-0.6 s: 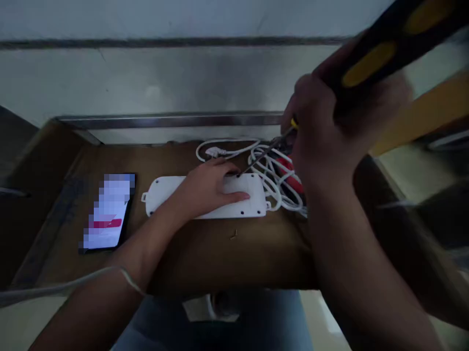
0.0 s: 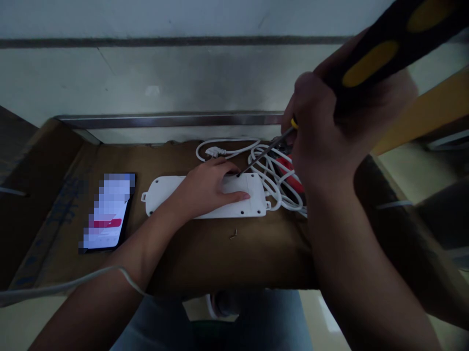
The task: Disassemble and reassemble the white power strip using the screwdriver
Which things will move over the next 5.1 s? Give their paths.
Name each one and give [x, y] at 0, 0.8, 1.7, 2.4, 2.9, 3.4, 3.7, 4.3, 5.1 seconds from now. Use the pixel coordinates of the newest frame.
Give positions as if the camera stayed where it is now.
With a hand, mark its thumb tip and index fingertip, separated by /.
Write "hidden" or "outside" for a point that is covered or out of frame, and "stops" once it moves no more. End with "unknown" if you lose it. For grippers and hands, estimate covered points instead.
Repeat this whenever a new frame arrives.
black and yellow screwdriver: [364, 66] [365, 65] [238, 69] [273, 54] [285, 48] [279, 53] [277, 54] [283, 58] [287, 54]
left hand: [247, 195]/[239, 174] [248, 195]/[238, 175] [234, 173]/[226, 169] [247, 186]/[239, 173] [245, 188]/[236, 175] stops
right hand: [304, 86]/[299, 101] [298, 85]/[296, 103] [222, 121]/[231, 77] [237, 108]/[252, 95] [248, 106]/[262, 97] [244, 107]/[258, 100] [243, 107]/[255, 100] [243, 111]/[259, 102] [245, 111]/[262, 102]

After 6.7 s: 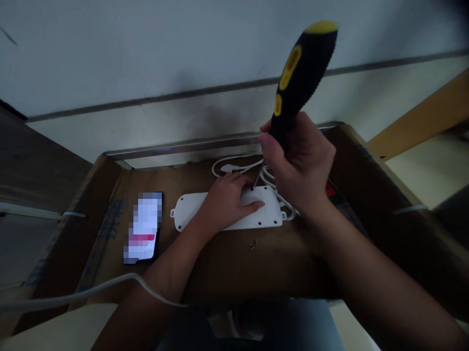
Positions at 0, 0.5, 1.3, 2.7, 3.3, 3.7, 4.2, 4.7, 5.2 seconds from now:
black and yellow screwdriver: [287, 105] [295, 105] [304, 107] [309, 120] [314, 112] [318, 107] [307, 109] [304, 109] [285, 106]
left hand: [262, 204]/[253, 189] [262, 203]/[253, 189] [261, 202]/[253, 188] [261, 198]/[254, 189] [261, 221]/[246, 190] [258, 219]/[248, 190] [260, 233]/[252, 189] stops
right hand: [259, 139]/[262, 134] [266, 137]/[270, 139] [257, 133]/[289, 131] [249, 148]/[286, 111] unknown

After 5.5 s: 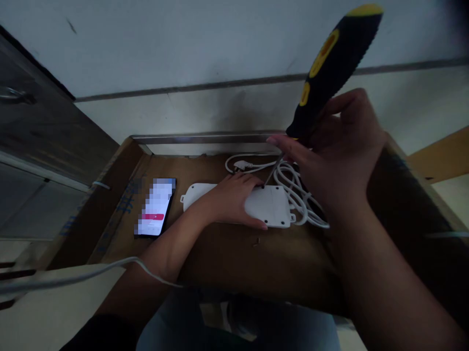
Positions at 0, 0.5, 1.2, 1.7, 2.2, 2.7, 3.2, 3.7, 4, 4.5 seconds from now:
black and yellow screwdriver: [314, 98] [307, 99] [309, 99] [311, 97] [311, 98] [309, 100] [316, 94] [316, 94] [321, 92] [324, 91]
left hand: [265, 229]/[264, 187] [266, 229]/[262, 189] [266, 230]/[264, 188] [267, 230]/[263, 188] [267, 230]/[264, 189] [267, 182]/[270, 184] [268, 181]/[266, 181] [278, 210]/[266, 187] stops
right hand: [264, 144]/[308, 121] [259, 145]/[307, 128] [258, 148]/[310, 126] [261, 145]/[310, 126] [270, 145]/[292, 131] [276, 145]/[268, 126] [277, 133]/[284, 124] [279, 133]/[284, 129] [284, 129]/[284, 128] [289, 127]/[286, 116]

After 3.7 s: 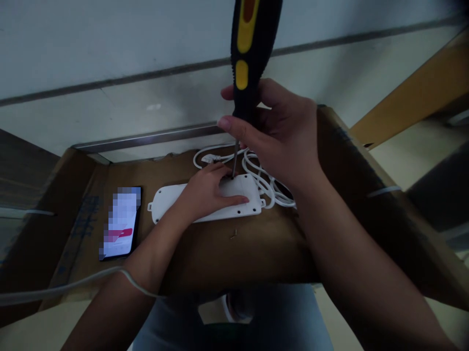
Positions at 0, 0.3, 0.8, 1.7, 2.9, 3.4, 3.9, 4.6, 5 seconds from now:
black and yellow screwdriver: [247, 76] [251, 73] [252, 71] [240, 79] [245, 70] [268, 64] [220, 114] [118, 177] [97, 177]
left hand: [248, 200]/[235, 179] [248, 200]/[236, 178] [248, 200]/[237, 179] [234, 178]/[236, 177] [244, 195]/[236, 178] [221, 191]/[218, 179] [216, 195]/[213, 184] [216, 195]/[214, 187] unknown
right hand: [221, 122]/[229, 118] [225, 117]/[230, 116] [228, 114]/[228, 103] [217, 138]/[230, 100] [220, 122]/[250, 101] [233, 114]/[263, 104] [195, 151]/[203, 144] [146, 220]/[58, 109] [29, 168]/[110, 155]

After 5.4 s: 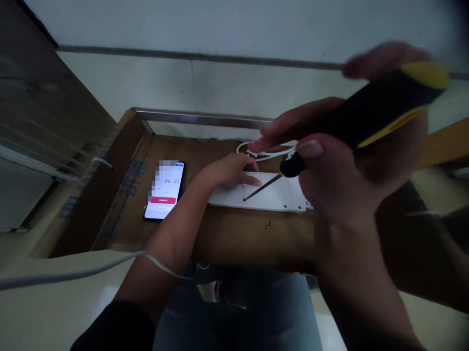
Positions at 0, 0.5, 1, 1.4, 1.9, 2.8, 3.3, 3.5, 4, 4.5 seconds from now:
black and yellow screwdriver: [330, 135] [308, 140] [300, 141] [303, 131] [296, 127] [307, 130] [300, 119] [300, 120] [306, 117] [315, 125]
left hand: [262, 184]/[256, 176] [298, 175]/[286, 180] [286, 183]/[271, 174] [290, 186]/[269, 168] [285, 186]/[268, 163] [266, 195]/[261, 184] [267, 196]/[261, 187] [268, 200]/[255, 182] [269, 197]/[256, 180] [260, 200]/[258, 192]
right hand: [286, 141]/[337, 94] [332, 146]/[328, 104] [318, 140]/[302, 104] [259, 158]/[300, 112] [260, 163]/[293, 124] [266, 190]/[286, 139] [263, 191]/[273, 128] [257, 185]/[262, 159] [260, 195]/[272, 154] [262, 195]/[281, 141]

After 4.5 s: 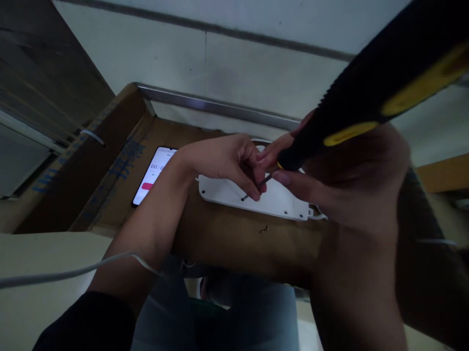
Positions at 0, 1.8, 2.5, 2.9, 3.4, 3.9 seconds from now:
black and yellow screwdriver: [344, 117] [351, 122] [366, 123] [392, 95] [380, 91] [373, 92]
right hand: [264, 195]/[302, 128] [284, 155]/[283, 149] [303, 141]/[302, 121] [336, 105]/[332, 92] [316, 112]/[314, 90] [306, 117]/[306, 93]

